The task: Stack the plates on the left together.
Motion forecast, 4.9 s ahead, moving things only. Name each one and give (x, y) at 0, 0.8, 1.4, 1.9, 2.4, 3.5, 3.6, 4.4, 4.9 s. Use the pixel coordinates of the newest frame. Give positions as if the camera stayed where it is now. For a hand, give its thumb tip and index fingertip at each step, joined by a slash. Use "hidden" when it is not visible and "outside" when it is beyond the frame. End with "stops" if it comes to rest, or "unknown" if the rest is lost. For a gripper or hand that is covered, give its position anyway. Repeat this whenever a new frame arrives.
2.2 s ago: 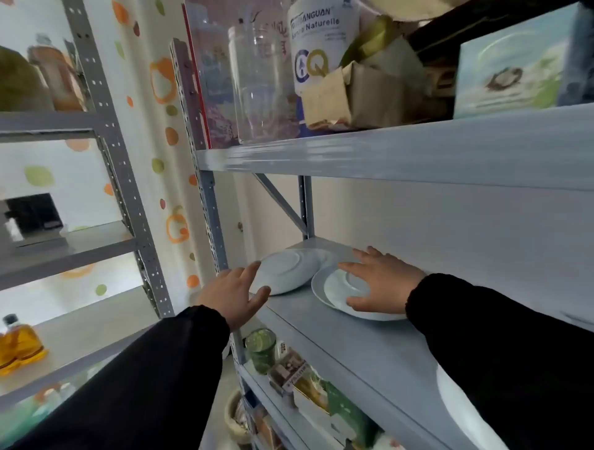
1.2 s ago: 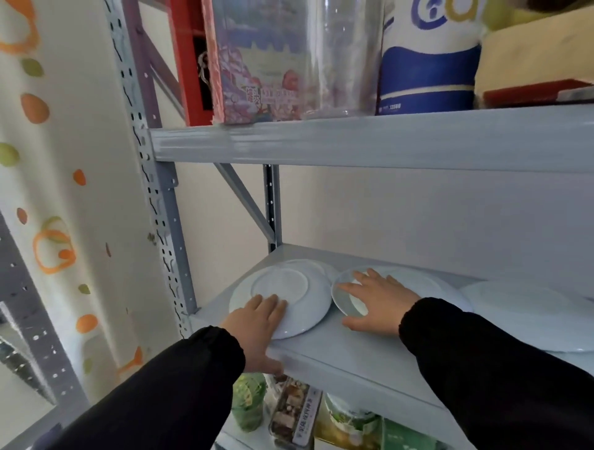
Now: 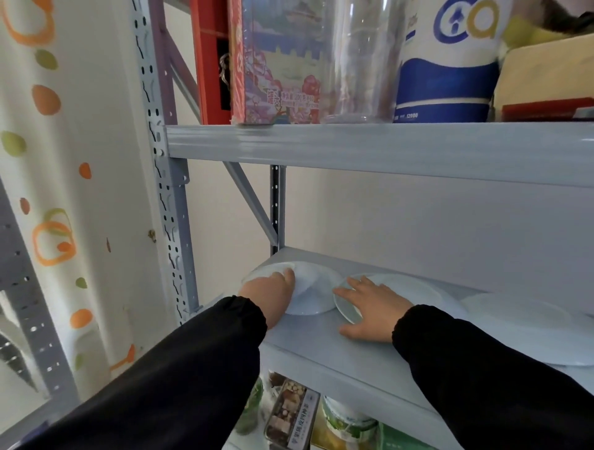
white ceramic plate: (278, 281) (254, 302) (286, 296) (281, 302) (275, 308) (270, 320) stops
white ceramic plate: (397, 302) (397, 302) (397, 302) (400, 307) (395, 313) (339, 243) (317, 259) (282, 298) (282, 298)
left hand: (270, 290)/(286, 262) (205, 299)/(209, 295) (241, 293)/(235, 274) (234, 303)/(239, 282) (224, 306)/(233, 284) (222, 309)/(213, 287) (222, 309)/(213, 286) (249, 306)/(237, 285) (264, 302)/(253, 287)
right hand: (340, 326)/(334, 285) (349, 325)/(336, 289) (364, 323)/(362, 290) (385, 346)/(370, 293) (393, 352)/(364, 302) (380, 236)/(365, 210) (356, 253)/(342, 232) (330, 307)/(336, 286) (373, 312)/(371, 292)

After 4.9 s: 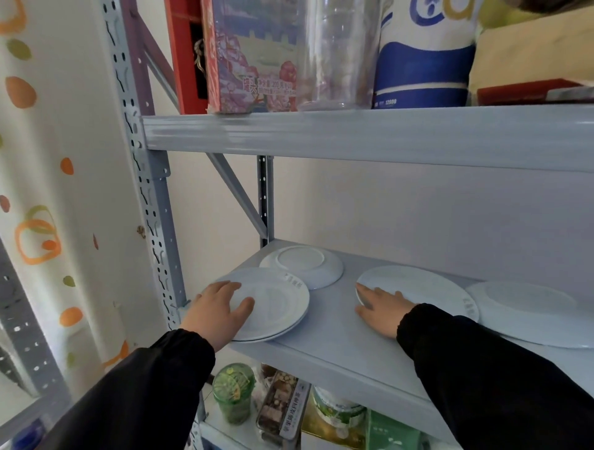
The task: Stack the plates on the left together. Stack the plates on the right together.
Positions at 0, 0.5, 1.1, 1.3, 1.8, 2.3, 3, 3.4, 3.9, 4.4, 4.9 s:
white ceramic plate: (302, 265) (302, 265) (302, 265) (303, 264) (326, 270) (316, 243) (308, 267) (304, 270) (296, 272) stops
white ceramic plate: (418, 297) (418, 297) (418, 297) (418, 297) (418, 297) (418, 297) (418, 297) (418, 297) (418, 297) (418, 297) (435, 304)
left hand: (250, 295)/(240, 280) (253, 294)/(245, 281) (254, 287)/(241, 276) (255, 286)/(240, 275) (253, 281)/(238, 272) (256, 273)/(241, 262) (258, 258)/(252, 246) (238, 284)/(232, 264) (295, 292)/(290, 261) (427, 341)/(415, 295) (417, 339)/(415, 321)
right hand: (360, 302)/(359, 282) (356, 307)/(364, 276) (313, 291)/(304, 260) (307, 271)/(319, 267) (328, 253)/(346, 259) (323, 215)/(331, 219) (320, 287)/(299, 287) (298, 312)/(293, 294) (330, 311)/(328, 264) (463, 344)/(464, 295) (472, 361)/(460, 309)

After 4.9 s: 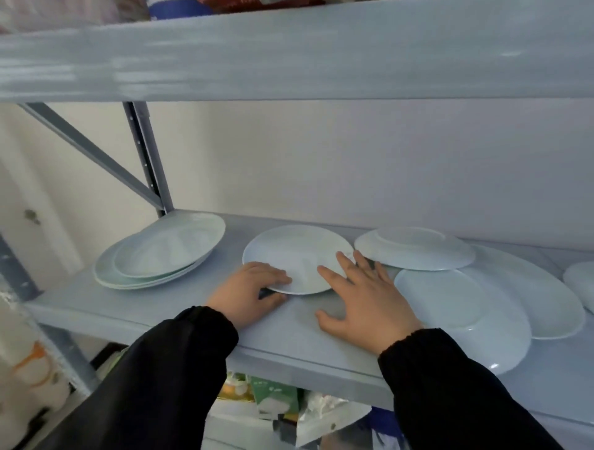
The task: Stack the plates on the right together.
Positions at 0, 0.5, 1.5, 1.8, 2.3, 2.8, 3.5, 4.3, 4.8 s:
white ceramic plate: (300, 259) (298, 259) (131, 248) (132, 246) (144, 245) stops
white ceramic plate: (415, 248) (415, 248) (415, 248) (415, 248) (415, 248) (415, 248) (415, 248) (410, 250) (334, 230)
left hand: (287, 295)/(289, 278) (275, 288)/(285, 286) (102, 289)/(118, 276) (114, 287)/(121, 269) (209, 274)/(215, 236) (354, 278)/(361, 247) (361, 264)/(381, 238) (360, 259)/(378, 239) (286, 253)/(282, 237)
right hand: (319, 309)/(321, 260) (317, 309)/(318, 261) (216, 267)/(237, 217) (220, 269)/(239, 221) (232, 279)/(246, 238) (348, 327)/(361, 280) (500, 308)/(496, 271) (486, 325)/(467, 284) (489, 327)/(471, 286)

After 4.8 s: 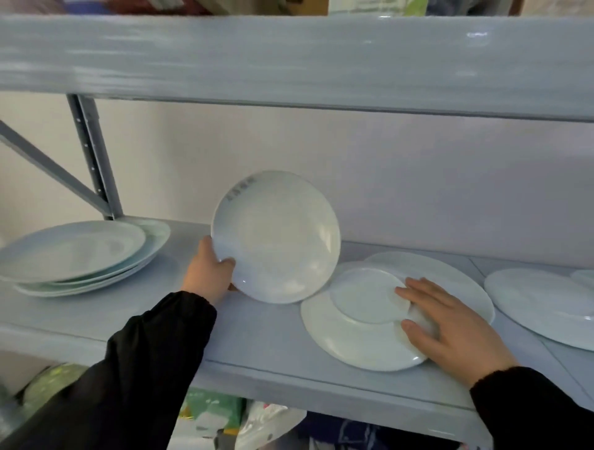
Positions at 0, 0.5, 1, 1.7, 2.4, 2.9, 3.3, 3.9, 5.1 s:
white ceramic plate: (276, 237) (251, 282) stops
white ceramic plate: (368, 315) (368, 315) (368, 315) (367, 310) (388, 242) (312, 240) (290, 270) (280, 274) (280, 274)
left hand: (228, 258)/(225, 243) (201, 272)/(201, 250) (216, 272)/(223, 251) (215, 269)/(221, 252) (214, 263)/(221, 247) (213, 261)/(218, 241) (217, 262)/(221, 244) (216, 265)/(220, 246) (431, 334)/(420, 312)
right hand: (407, 326)/(396, 289) (401, 343)/(389, 298) (391, 362)/(379, 304) (425, 347)/(394, 312) (451, 265)/(429, 233) (345, 265)/(346, 236) (321, 280)/(337, 237) (309, 285)/(306, 257) (479, 320)/(474, 292)

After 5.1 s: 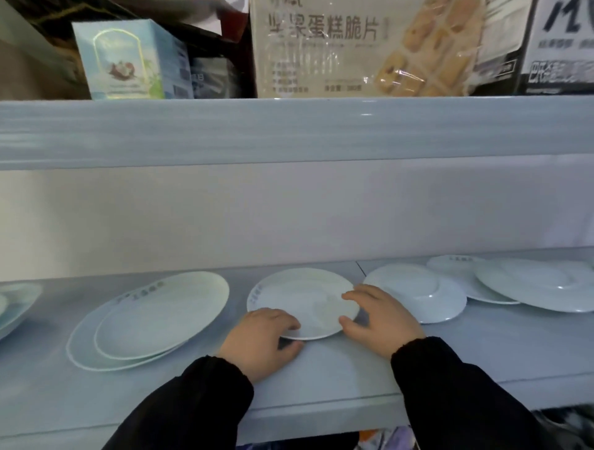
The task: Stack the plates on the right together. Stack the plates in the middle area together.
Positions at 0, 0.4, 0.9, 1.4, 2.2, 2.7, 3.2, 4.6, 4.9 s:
white ceramic plate: (303, 302) (303, 301) (307, 295) (210, 250) (106, 325) (192, 300) stops
white ceramic plate: (415, 292) (415, 292) (415, 292) (415, 292) (415, 292) (415, 292) (415, 292) (413, 304) (394, 307)
left hand: (300, 340)/(300, 322) (295, 336)/(303, 327) (278, 332)/(297, 323) (176, 291)/(200, 278) (133, 362)/(125, 361) (202, 343)/(200, 320) (329, 318)/(328, 299) (311, 297)/(317, 284) (299, 296)/(308, 282)
right hand: (341, 318)/(342, 294) (343, 315)/(343, 300) (352, 299)/(353, 275) (345, 302)/(344, 277) (332, 316)/(330, 293) (329, 318)/(328, 295) (359, 308)/(356, 284) (433, 323)/(412, 295) (430, 324)/(404, 296)

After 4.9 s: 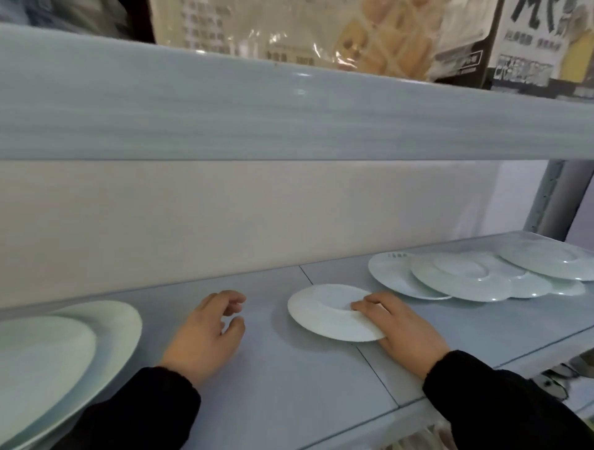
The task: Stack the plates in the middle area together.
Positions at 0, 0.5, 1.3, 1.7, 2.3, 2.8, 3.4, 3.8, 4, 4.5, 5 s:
white ceramic plate: (340, 312) (307, 298) (304, 321) stops
white ceramic plate: (461, 276) (461, 276) (461, 276) (461, 276) (461, 276) (461, 276) (459, 277) (441, 236) (373, 257) (321, 309) (323, 310)
left hand: (237, 321)/(247, 303) (205, 319)/(215, 306) (204, 322)/(216, 312) (216, 325)/(221, 309) (215, 327)/(228, 310) (221, 337)/(233, 323) (221, 331)/(232, 315) (220, 332)/(228, 331) (220, 330)/(228, 328) (214, 327)/(224, 324) (212, 324)/(223, 318)
right hand: (379, 332)/(353, 305) (340, 289)/(330, 283) (322, 304)/(310, 290) (339, 310)/(330, 303) (350, 307)/(342, 303) (359, 313)/(353, 303) (477, 302)/(454, 268) (471, 242)/(456, 216) (407, 257)/(407, 242) (365, 304)/(354, 275) (364, 304)/(348, 290)

